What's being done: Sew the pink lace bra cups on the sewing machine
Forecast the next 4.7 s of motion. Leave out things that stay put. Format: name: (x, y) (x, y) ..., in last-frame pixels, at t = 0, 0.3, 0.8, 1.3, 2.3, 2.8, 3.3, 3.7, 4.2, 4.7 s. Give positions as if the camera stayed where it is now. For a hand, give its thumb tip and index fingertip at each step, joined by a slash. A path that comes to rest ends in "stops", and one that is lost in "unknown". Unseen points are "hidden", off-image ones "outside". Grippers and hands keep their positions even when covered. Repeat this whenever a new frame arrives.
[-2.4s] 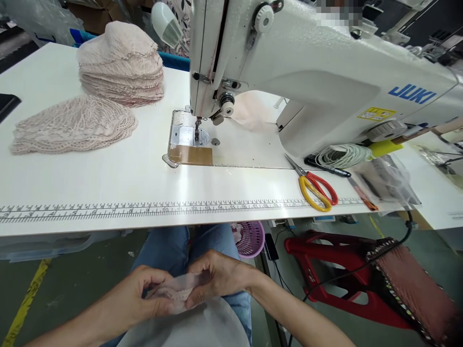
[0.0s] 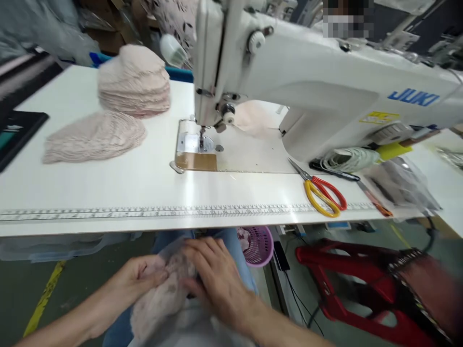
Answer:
pink lace bra cup with mesh lining: (163, 292) (151, 254) (124, 301) (129, 303) (149, 302) (153, 303) (160, 306) (155, 304) (148, 308) (149, 312)
left hand: (175, 269)/(161, 283) (139, 240)/(144, 237) (126, 308)/(119, 300) (136, 297)/(111, 311) (148, 294)/(126, 313) (147, 297)/(135, 325) (134, 328)/(143, 336) (131, 331)/(145, 326) (126, 334)/(135, 328) (133, 338)/(131, 335)
right hand: (178, 286)/(177, 260) (139, 279)/(129, 258) (122, 304)/(140, 297) (136, 306)/(151, 291) (161, 319)/(165, 293) (174, 318)/(170, 291) (173, 302)/(174, 292) (175, 305)/(176, 288) (164, 326)/(166, 295) (163, 316)/(162, 304)

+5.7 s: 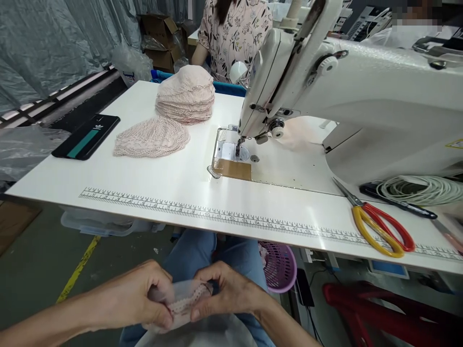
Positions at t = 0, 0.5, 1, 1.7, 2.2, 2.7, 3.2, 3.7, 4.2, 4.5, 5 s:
pink lace bra cup with mesh lining: (181, 303) (179, 307) (183, 307) (180, 303) (181, 302) (178, 304) (183, 302) (181, 298) (179, 295) (178, 294) (170, 285)
left hand: (167, 325)/(152, 324) (170, 312)/(170, 328) (169, 312)/(170, 323) (178, 299)/(169, 320) (175, 315)/(156, 314) (166, 311)/(152, 317) (186, 299)/(156, 314) (191, 286)/(174, 307) (191, 270)/(158, 291) (189, 277)/(174, 294) (176, 266)/(150, 269)
right hand: (190, 326)/(193, 308) (200, 312)/(198, 300) (205, 319)/(198, 297) (205, 292)/(200, 287) (188, 317)/(190, 300) (194, 312)/(192, 300) (198, 296)/(196, 290) (198, 283)/(196, 280) (198, 278)/(196, 278) (189, 301)/(193, 267) (201, 274)/(210, 279)

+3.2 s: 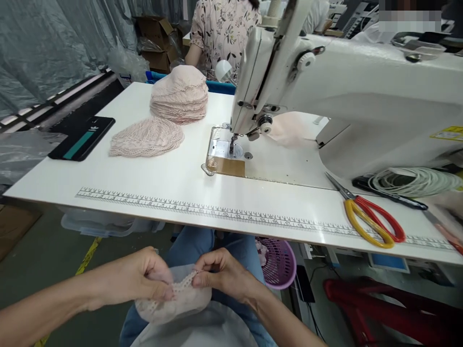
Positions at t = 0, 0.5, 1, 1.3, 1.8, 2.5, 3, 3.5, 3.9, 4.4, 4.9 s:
pink lace bra cup with mesh lining: (176, 294) (174, 291) (172, 288) (172, 287) (162, 279) (270, 279) (243, 287) (264, 276) (272, 281) (282, 286) (278, 285)
left hand: (178, 291)/(149, 307) (182, 279)/(167, 300) (183, 264)/(151, 285) (181, 271)/(168, 288) (169, 260)/(144, 265) (220, 187)/(219, 175) (265, 282)/(242, 277) (286, 279)/(263, 272) unknown
right hand: (189, 288)/(189, 283) (190, 276)/(190, 275) (190, 271)/(190, 272) (182, 293)/(187, 262) (193, 267)/(203, 272) (277, 240)/(276, 229) (258, 292)/(252, 279) (277, 286)/(275, 299) (311, 295)/(306, 303) (300, 296)/(287, 294) (306, 292)/(301, 299)

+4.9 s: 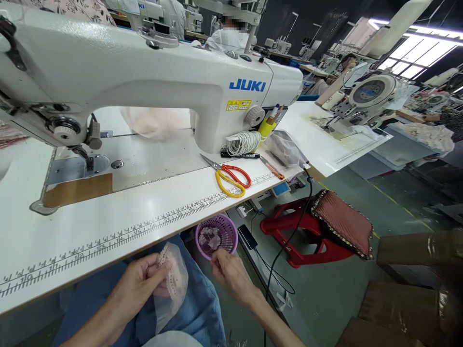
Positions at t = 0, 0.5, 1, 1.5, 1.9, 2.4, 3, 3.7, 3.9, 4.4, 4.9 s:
pink lace bra cup with mesh lining: (171, 283) (171, 290) (165, 306) (116, 224) (96, 200) (99, 178) (96, 176) (92, 170) (92, 168) (94, 168) (91, 165)
left hand: (181, 268)/(173, 275) (188, 273)/(169, 291) (176, 307)/(150, 321) (68, 233)/(36, 257) (35, 190)/(77, 193) (89, 178)/(96, 173) (70, 174)/(95, 180) (77, 179)/(99, 180) (77, 180)/(101, 180) (73, 178)/(99, 180) (70, 176)/(97, 181)
right hand: (214, 261)/(211, 269) (184, 288)/(178, 300) (200, 293)/(194, 265) (144, 203)/(151, 203) (105, 188)/(102, 185) (90, 185)/(95, 166) (84, 206)/(107, 185) (68, 188)/(99, 187) (62, 191)/(95, 188) (78, 187)/(99, 191) (65, 186)/(101, 190)

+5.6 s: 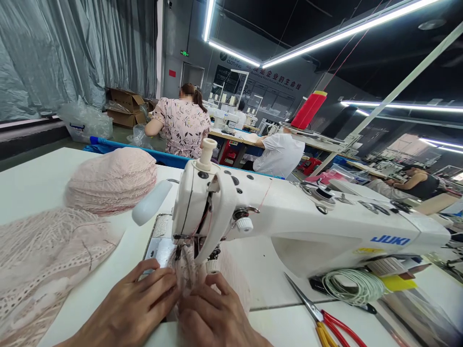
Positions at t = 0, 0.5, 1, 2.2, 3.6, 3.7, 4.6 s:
pink lace bra cup with mesh lining: (190, 272) (183, 268) (182, 260) (181, 253) hidden hidden hidden
left hand: (176, 300)/(188, 296) (175, 279)/(184, 269) (170, 277)/(181, 271) (155, 272)/(176, 275) unknown
right hand: (185, 332)/(186, 326) (161, 333)/(183, 263) outside/(180, 282) (172, 292)/(181, 265) unknown

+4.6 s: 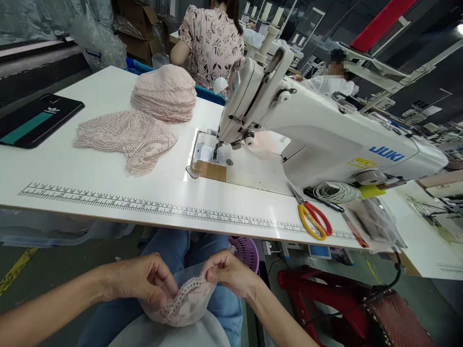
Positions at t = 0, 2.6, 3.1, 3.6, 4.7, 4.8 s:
pink lace bra cup with mesh lining: (183, 297) (190, 259) (190, 261) (224, 254) (223, 285) (221, 286)
right hand: (208, 278)/(201, 277) (213, 280)/(206, 283) (240, 279)/(235, 289) unknown

